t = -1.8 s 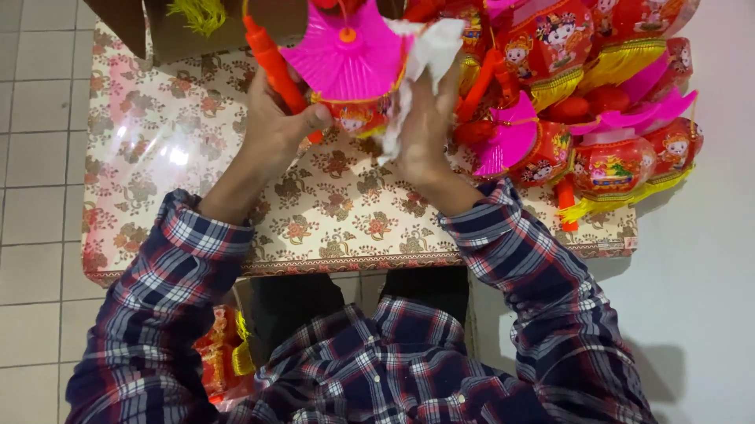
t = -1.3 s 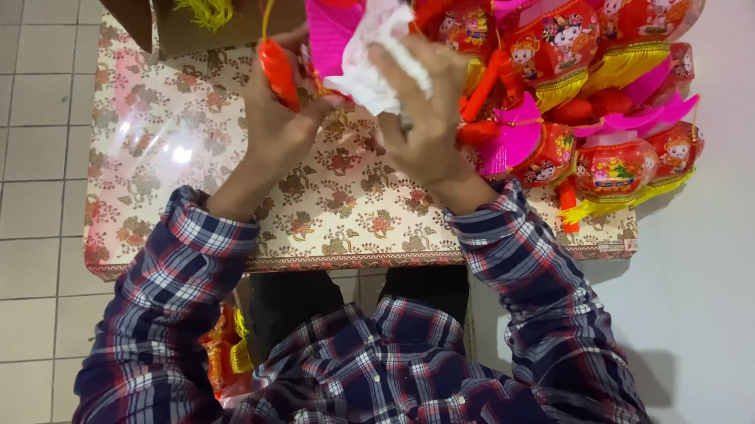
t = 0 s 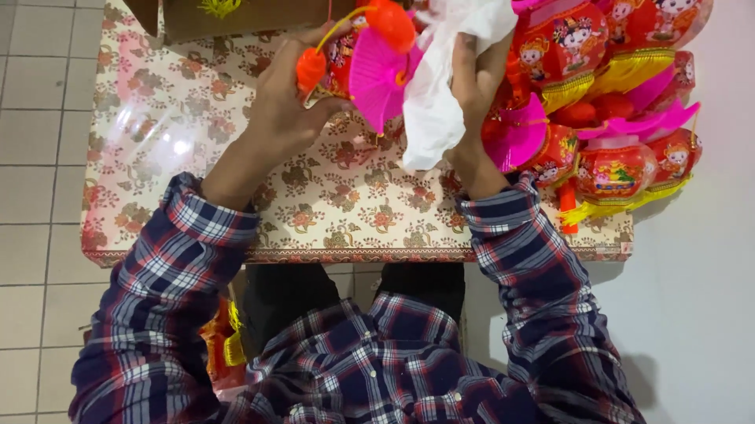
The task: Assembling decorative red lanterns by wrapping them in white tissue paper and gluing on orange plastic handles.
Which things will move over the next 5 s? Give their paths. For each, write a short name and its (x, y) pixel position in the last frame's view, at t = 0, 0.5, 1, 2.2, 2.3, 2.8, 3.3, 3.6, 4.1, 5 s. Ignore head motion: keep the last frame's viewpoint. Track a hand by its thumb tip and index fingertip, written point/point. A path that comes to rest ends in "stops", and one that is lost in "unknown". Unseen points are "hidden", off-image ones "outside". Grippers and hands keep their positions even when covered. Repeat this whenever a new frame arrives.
red lantern with pink roof and yellow fringe: (357, 71) (363, 82) (342, 68) (374, 83) (372, 89) (375, 105) (353, 72) (284, 26) (298, 27) (610, 87)
white tissue paper: (442, 77) (411, 104) (367, 99) (431, 93) (433, 90) (436, 84) (476, 53) (389, 80) (339, 171) (317, 173)
left hand: (354, 101)/(332, 30) (357, 119)/(351, 46) (353, 94)/(325, 51) (357, 134)/(350, 93) (375, 148)/(356, 97) (377, 147)/(360, 107) (374, 115)/(321, 52) (251, 16)/outside (235, 9)/outside unknown
right hand: (465, 40)/outside (423, 64)/(430, 18) (389, 100)/(384, 53) (448, 71)/(448, 64) (451, 80)/(441, 76) (450, 59)/(457, 42) (483, 48)/(581, 54) (401, 66)/(411, 30) (334, 114)/(337, 80) unknown

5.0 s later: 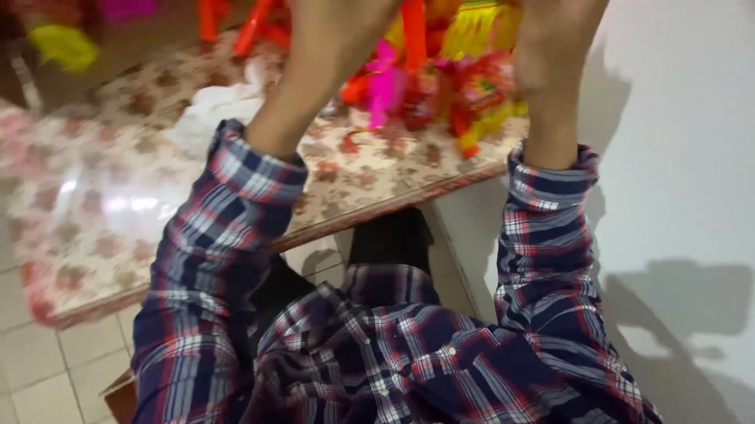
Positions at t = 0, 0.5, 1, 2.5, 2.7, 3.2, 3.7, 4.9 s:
red lantern with pink roof and yellow fringe: (372, 26) (496, 3) outside outside stops
red lantern with pink roof and yellow fringe: hidden hidden hidden (38, 70) outside (30, 176) (44, 187) (44, 187)
orange plastic tube handle: hidden hidden hidden hidden (147, 69) (232, 133) (216, 119) (218, 122)

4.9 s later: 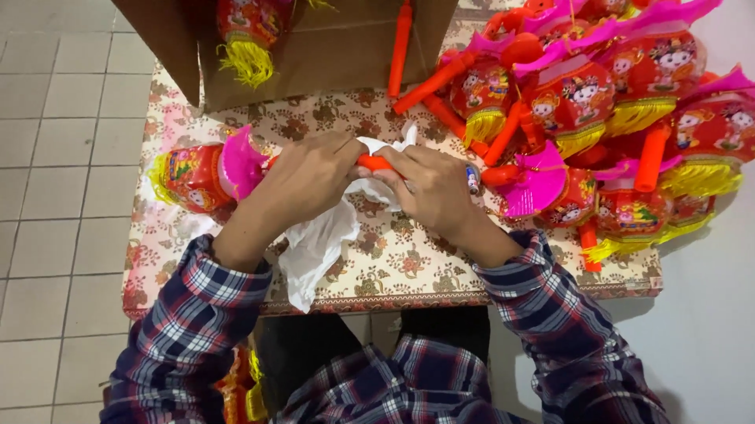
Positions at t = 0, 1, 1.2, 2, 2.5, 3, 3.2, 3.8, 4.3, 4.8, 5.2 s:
orange plastic tube handle: (387, 166) (389, 159) (392, 160) (392, 156) (400, 152) (409, 151) (383, 163) (376, 173) (391, 181) stops
blue and white battery: (471, 178) (471, 178) (471, 178) (471, 178) (471, 178) (471, 178) (471, 178) (471, 178) (442, 160) (408, 139) (406, 151)
blue and white battery: (475, 178) (475, 178) (475, 178) (475, 178) (475, 178) (475, 178) (475, 178) hidden hidden (413, 153) (413, 166)
left hand: (371, 172)/(352, 163) (371, 164)/(366, 143) (370, 162)/(361, 145) (369, 156)/(366, 139) (358, 143)/(346, 141) (378, 171)/(388, 134) (387, 177)/(386, 143) (387, 174)/(375, 153) (396, 193)/(388, 173) (394, 186)/(376, 176) (396, 192)/(381, 170)
right hand: (378, 172)/(379, 155) (380, 165)/(382, 147) (377, 167)/(381, 149) (383, 168)/(379, 140) (393, 163)/(391, 143) (395, 163)/(410, 135) (374, 178)/(386, 150) (455, 183)/(457, 163) (471, 179)/(460, 165) (418, 136)/(408, 116) (414, 148)/(404, 130)

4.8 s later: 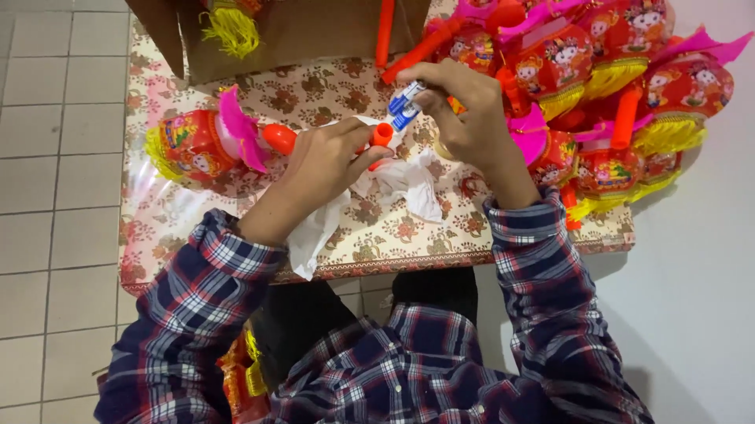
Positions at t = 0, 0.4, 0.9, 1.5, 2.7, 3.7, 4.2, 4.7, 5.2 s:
orange plastic tube handle: (380, 141) (381, 144) (381, 144) (383, 143) (373, 134) (396, 129) (402, 136) (401, 136) (407, 108)
blue and white battery: (405, 98) (402, 111) (392, 125) hidden hidden hidden hidden hidden hidden
blue and white battery: (409, 113) (409, 127) (402, 139) (418, 116) (376, 111) hidden hidden hidden hidden
left hand: (389, 152)/(371, 144) (390, 158)/(375, 138) (386, 153)/(379, 139) (389, 152)/(381, 140) (381, 148)/(364, 127) (370, 129)/(373, 116) (376, 139)/(376, 126) (376, 140)/(380, 128) (362, 116)/(357, 95)
right hand: (414, 95)/(403, 77) (409, 109)/(398, 93) (402, 122)/(385, 105) (426, 115)/(449, 110) (380, 122)/(374, 106) (378, 136)/(381, 118) (383, 138)/(392, 107) (386, 142)/(392, 125) (408, 114)/(414, 99)

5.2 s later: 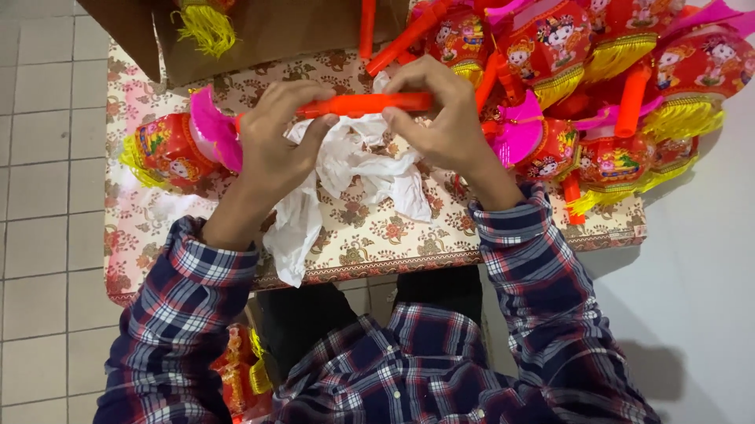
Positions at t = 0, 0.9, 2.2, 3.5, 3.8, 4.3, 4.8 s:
left hand: (336, 115)/(329, 92) (343, 121)/(334, 95) (346, 121)/(332, 96) (351, 130)/(335, 102) (346, 125)/(330, 104) (342, 120)/(327, 101) (338, 118)/(322, 98)
right hand: (385, 109)/(390, 94) (406, 85)/(406, 84) (415, 80)/(417, 84) (417, 85)/(419, 95) (420, 81)/(411, 99) (413, 85)/(406, 81) (409, 83)/(400, 83)

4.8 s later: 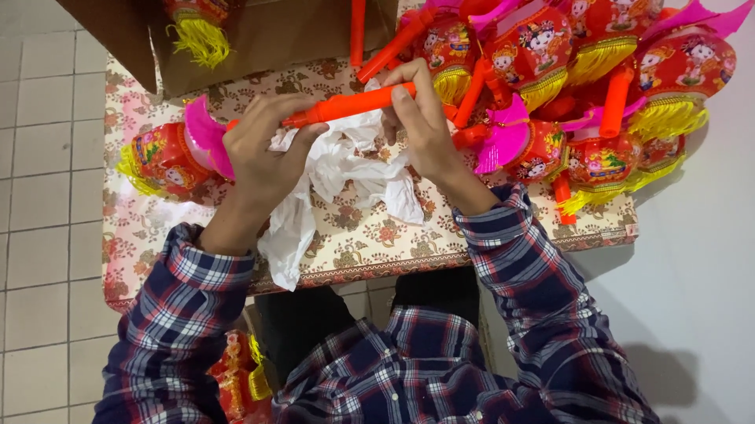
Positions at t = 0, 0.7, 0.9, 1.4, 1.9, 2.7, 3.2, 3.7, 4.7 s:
red lantern with pink roof and yellow fringe: (175, 157) (175, 157) (175, 157) (175, 157) (175, 157) (175, 157) (193, 148) (273, 105) (313, 127)
orange plastic tube handle: (368, 101) (369, 103) (370, 106) (369, 117) (360, 129) (369, 151) (357, 116) (389, 97) (411, 102)
left hand: (327, 124)/(311, 104) (331, 127)/(316, 106) (329, 124)/(316, 103) (331, 126)/(320, 105) (338, 129)/(332, 110) (341, 144)/(337, 137) (218, 171)/(189, 103) (244, 82)/(261, 65) (280, 119)/(275, 84)
right hand: (395, 88)/(388, 89) (392, 87)/(388, 101) (393, 87)/(385, 104) (377, 93)/(385, 127) (366, 127)/(373, 145) (356, 130)/(365, 170) (360, 111)/(346, 127) (392, 92)/(371, 65) (454, 84)/(402, 120)

